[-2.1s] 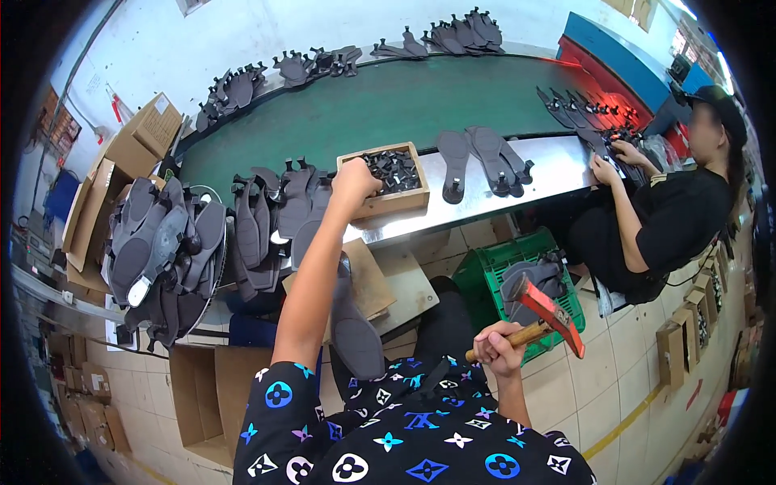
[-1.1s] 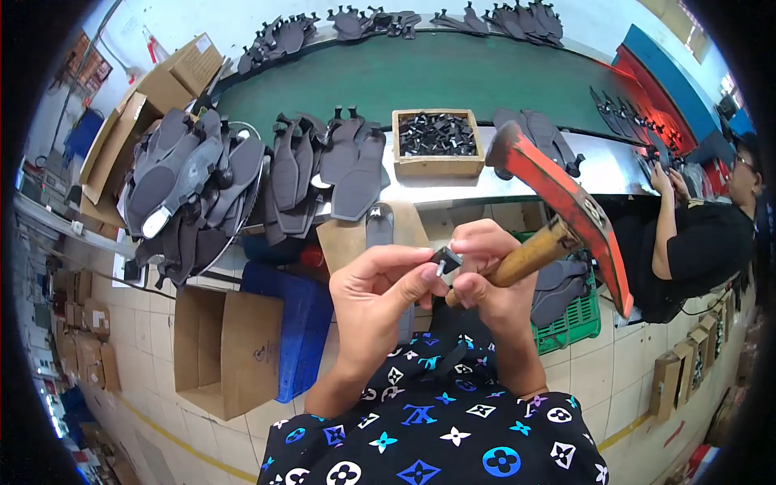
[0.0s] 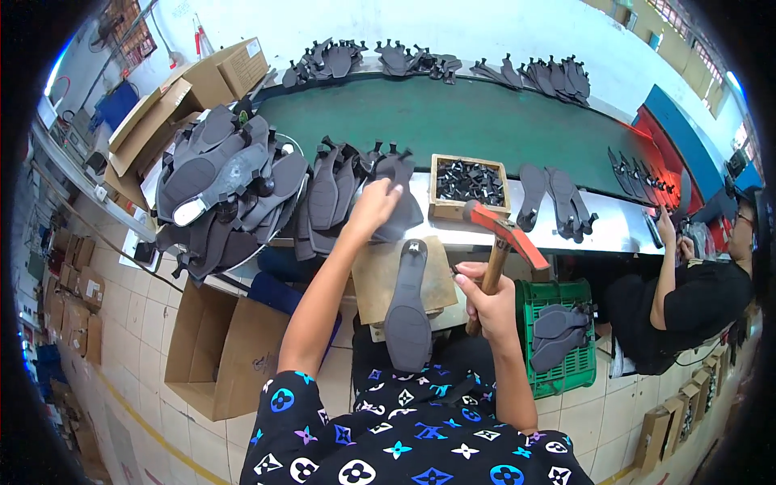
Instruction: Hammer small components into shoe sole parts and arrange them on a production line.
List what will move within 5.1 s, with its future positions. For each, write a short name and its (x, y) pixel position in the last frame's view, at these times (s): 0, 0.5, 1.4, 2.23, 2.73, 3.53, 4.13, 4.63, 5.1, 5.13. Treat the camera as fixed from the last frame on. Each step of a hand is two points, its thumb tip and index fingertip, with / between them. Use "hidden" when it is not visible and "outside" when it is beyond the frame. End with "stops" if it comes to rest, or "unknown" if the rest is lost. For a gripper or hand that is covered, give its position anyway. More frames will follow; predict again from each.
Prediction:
red-headed hammer with wooden handle: (498, 252) (505, 252) (455, 221) (429, 228) (414, 244) (496, 257) (454, 259) (417, 291) stops
dark gray heeled shoe sole: (407, 306) (407, 306) (409, 307) (416, 312) (423, 313) (421, 314) (426, 320) (437, 407) (458, 468) (456, 471)
dark gray heeled shoe sole: (393, 194) (347, 159) (345, 175) (345, 175) (345, 175) (345, 175) (345, 175) (345, 175) hidden hidden
small black heel tip with pin: (455, 272) (462, 270) (424, 243) (410, 248) (410, 249) (409, 252) (423, 294) (439, 349) (478, 416) (478, 419)
left hand: (402, 189)/(387, 192) (361, 168)/(343, 156) (416, 252)/(413, 230) (408, 257)/(405, 245) (408, 262)/(407, 246) (412, 268)/(394, 230) (414, 273)/(411, 259) (435, 366)/(438, 368) (459, 431)/(459, 433) (459, 433)/(457, 435)
right hand: (463, 278)/(463, 271) (467, 277)/(467, 270) (436, 253)/(436, 249) (419, 250)/(419, 239) (420, 256)/(419, 247) (481, 297)/(478, 265) (461, 287)/(463, 259) (444, 341)/(430, 315) (477, 427)/(470, 401) (478, 431)/(471, 404)

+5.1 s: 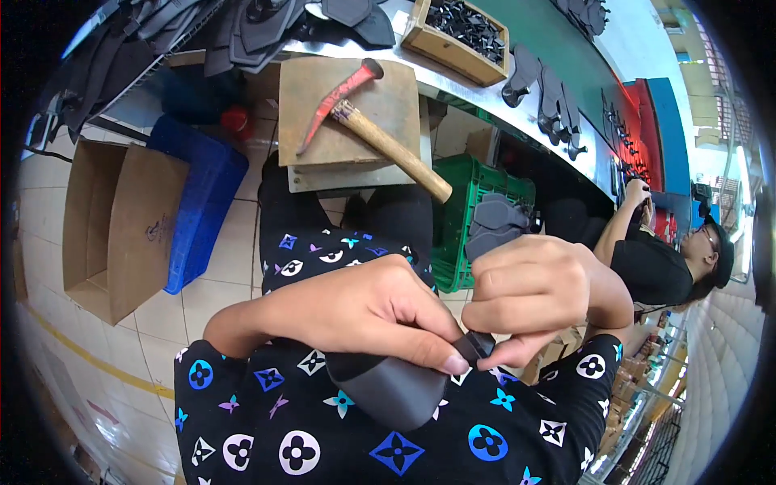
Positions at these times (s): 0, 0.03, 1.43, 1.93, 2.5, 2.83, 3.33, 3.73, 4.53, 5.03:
red-headed hammer with wooden handle: (370, 131) (370, 131) (370, 131) (419, 185) (456, 228) (497, 231) (565, 168) (539, 89) (385, 55) (355, 70)
dark gray heeled shoe sole: (400, 378) (399, 383) (549, 94) stops
dark gray heeled shoe sole: hidden hidden outside (505, 84) (367, 130) (373, 141) (373, 141) (373, 141) (357, 161) (364, 171)
small black heel tip with pin: hidden hidden hidden hidden hidden hidden (499, 48) (461, 64) (361, 74) hidden
left hand: (456, 368)/(442, 363) (456, 373)/(439, 367) outside (469, 115)/(526, 61) (368, 42)/(356, 13) (448, 38)/(447, 30) (493, 51)/(491, 41) (420, 90)/(435, 64) (349, 89)/(350, 67) (358, 90)/(346, 75)
right hand: (479, 362)/(471, 320) (479, 367)/(472, 325) (513, 90)/(540, 84) (526, 102)/(474, 70) (431, 241)/(437, 233) (467, 235)/(456, 235) (532, 157)/(539, 134) (471, 79)/(466, 67) (374, 72)/(377, 67) (373, 87)/(369, 70)

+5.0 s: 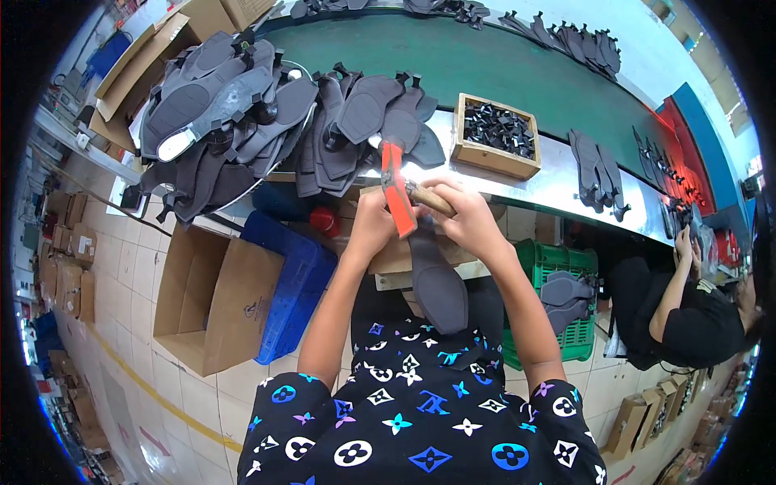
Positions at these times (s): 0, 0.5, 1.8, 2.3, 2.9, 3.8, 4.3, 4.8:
red-headed hammer with wooden handle: (416, 194) (456, 216) (441, 240) stops
dark gray heeled shoe sole: (434, 273) (432, 270) (447, 383) (463, 400) (465, 423) (494, 383) (501, 380) (611, 177)
small black heel tip with pin: hidden hidden (466, 317) (491, 341) (502, 370) (513, 331) (518, 328) hidden
left hand: (421, 210)/(410, 198) (420, 210)/(422, 192) (468, 346)/(474, 356) (487, 363)/(495, 385) (496, 391)/(503, 403) (507, 349)/(510, 363) (508, 347)/(510, 347) (433, 142)/(431, 129)
right hand: (431, 207)/(426, 193) (462, 252)/(467, 218) (460, 308)/(439, 280) (529, 319)/(473, 343) (501, 389)/(485, 361) (529, 340)/(495, 314) (519, 333)/(506, 308) (585, 184)/(595, 182)

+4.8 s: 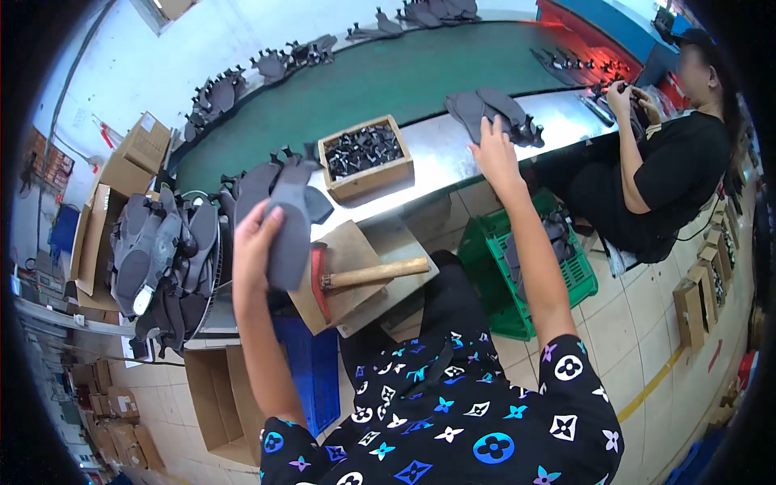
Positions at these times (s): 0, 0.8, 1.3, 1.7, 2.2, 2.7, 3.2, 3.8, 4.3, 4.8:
red-headed hammer with wooden handle: (354, 278) (370, 281) (496, 292) (488, 255) (419, 215) (367, 221) (348, 216) (328, 216) (325, 239) (339, 238)
dark gray heeled shoe sole: (289, 226) (266, 303) (333, 298) (333, 298) (333, 298) (334, 290) (355, 301) (356, 310) (354, 312) (344, 310)
small black heel tip with pin: hidden hidden hidden (347, 152) (341, 252) (329, 260) (328, 255) (323, 253) (326, 251) (328, 249)
left hand: (285, 214)/(286, 201) (236, 284)/(232, 272) (355, 164)/(345, 159) (343, 152)/(339, 155) (327, 263)/(327, 268) (312, 249)/(293, 237) (331, 252)/(321, 244) (332, 258)/(321, 248) (333, 256)/(322, 248) (333, 259)/(330, 244)
right hand: (473, 138)/(484, 129) (371, 294)/(381, 256) (476, 306)/(470, 307) (466, 261)/(457, 263) (357, 268)/(354, 245) (338, 267)/(333, 253) (328, 246)/(333, 248) (323, 253)/(324, 247) (327, 258)/(322, 245) (350, 265)/(344, 241)

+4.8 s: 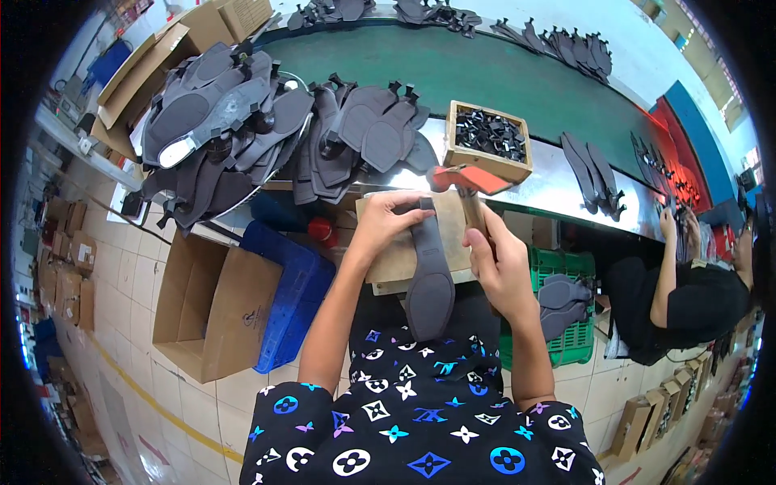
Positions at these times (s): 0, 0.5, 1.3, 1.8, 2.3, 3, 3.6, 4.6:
red-headed hammer with wooden handle: (470, 204) (478, 236) (429, 245) (456, 244) (456, 244) (456, 244) (516, 340) (538, 289)
dark gray heeled shoe sole: (429, 273) (431, 272) (447, 370) (455, 386) (666, 185) (666, 185) hidden hidden
dark gray heeled shoe sole: hidden hidden hidden hidden (469, 263) (497, 158) (406, 261) (409, 263)
small black heel tip with pin: (427, 204) (424, 206) (465, 316) hidden hidden hidden hidden hidden
left hand: (427, 216)/(430, 201) (426, 233)/(398, 166) (466, 340)/(463, 353) (478, 369)/(482, 355) (454, 271)/(458, 244) (500, 202)/(474, 136) (405, 201)/(392, 167) (489, 150)/(486, 148)
right hand: (471, 234)/(471, 208) (470, 259)/(478, 223) (455, 262)/(445, 237) (488, 356)/(467, 336) (571, 213)/(573, 195) (545, 196)/(513, 187) (507, 346)/(508, 347) (524, 287)/(518, 283)

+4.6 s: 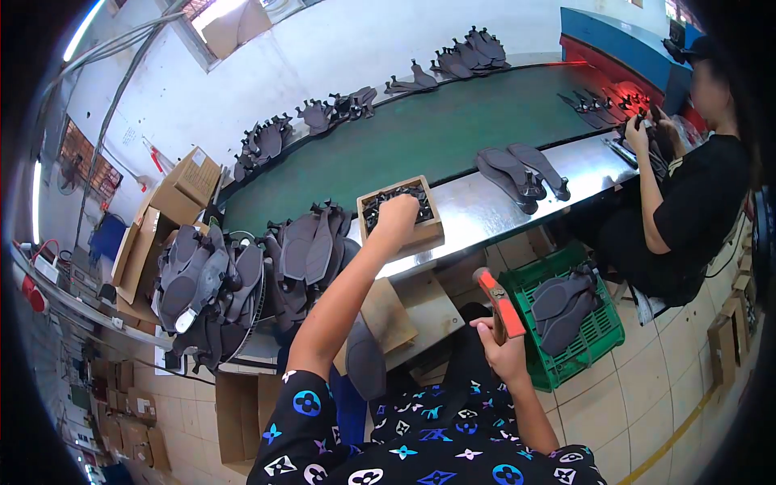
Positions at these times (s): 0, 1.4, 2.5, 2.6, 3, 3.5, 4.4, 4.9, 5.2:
red-headed hammer with wooden handle: (500, 318) (363, 271) (356, 282) (354, 285) (348, 305) (352, 291) (364, 320) (350, 347) (350, 347)
dark gray heeled shoe sole: (364, 349) (383, 348) (388, 356) (389, 357) (390, 359) (389, 354) (396, 355) (411, 438) (406, 466)
small black heel tip with pin: hidden (348, 295) (350, 303) (349, 305) (353, 306) (358, 307) (363, 305) (382, 382) (397, 416)
left hand: (411, 217)/(408, 217) (360, 307)/(350, 296) (364, 321)/(349, 305) (364, 321)/(352, 308) (363, 317)/(353, 307) (360, 315)/(359, 304) (373, 329)/(356, 300) (380, 401)/(397, 404) (384, 432)/(406, 431)
right hand: (480, 325)/(474, 324) (356, 296)/(357, 290) (355, 304)/(354, 297) (356, 305)/(354, 298) (364, 315)/(359, 303) (371, 316)/(369, 296) (384, 336)/(384, 321) (390, 332)/(378, 313) (399, 424)/(389, 407)

